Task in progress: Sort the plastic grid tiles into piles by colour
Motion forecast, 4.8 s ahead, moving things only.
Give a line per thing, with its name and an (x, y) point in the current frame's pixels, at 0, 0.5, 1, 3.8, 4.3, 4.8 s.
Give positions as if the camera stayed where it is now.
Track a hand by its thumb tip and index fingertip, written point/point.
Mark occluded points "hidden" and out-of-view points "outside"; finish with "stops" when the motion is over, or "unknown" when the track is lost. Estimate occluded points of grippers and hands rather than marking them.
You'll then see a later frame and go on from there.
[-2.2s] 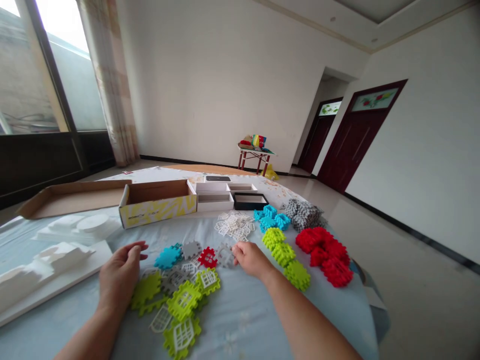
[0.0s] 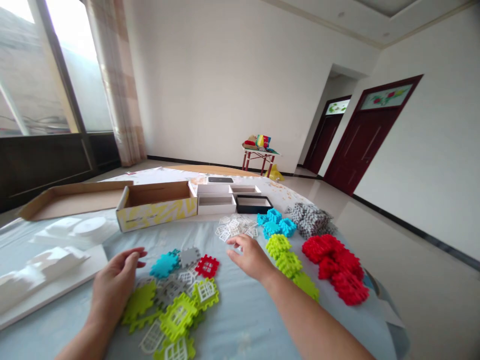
white lattice window insert: (206, 289) (206, 289) (209, 299) hidden hidden hidden
right hand: (229, 251)/(226, 244) (209, 324)/(200, 293) (208, 315)/(203, 294) (304, 203)/(307, 195) (240, 244)/(236, 237) (176, 332)/(176, 298)

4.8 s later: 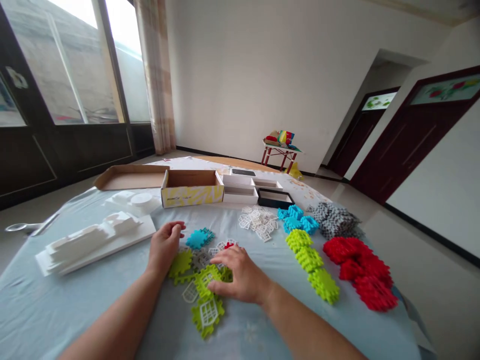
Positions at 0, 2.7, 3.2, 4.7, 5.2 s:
red window tile: (229, 247) (229, 247) (233, 252) (343, 238) (341, 245)
right hand: (210, 289)/(209, 264) (305, 208)/(303, 203) (233, 264)/(231, 248) (341, 241)/(346, 227) (360, 237)/(367, 231)

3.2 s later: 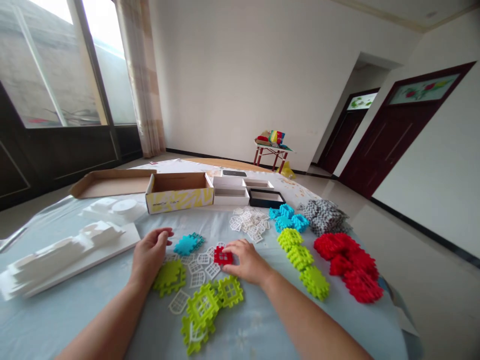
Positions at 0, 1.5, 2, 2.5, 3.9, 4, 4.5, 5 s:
red window tile: (223, 256) (332, 235) (331, 241) hidden hidden hidden hidden hidden
lime green window tile: (229, 291) (229, 291) (229, 291) (229, 291) (239, 267) (244, 261) (308, 241) (297, 242)
right hand: (223, 270)/(222, 253) (330, 238)/(334, 224) (348, 233)/(354, 226) (297, 233)/(295, 225) (240, 282)/(237, 259) (246, 274)/(243, 253) (310, 248)/(305, 233) (296, 248)/(291, 235)

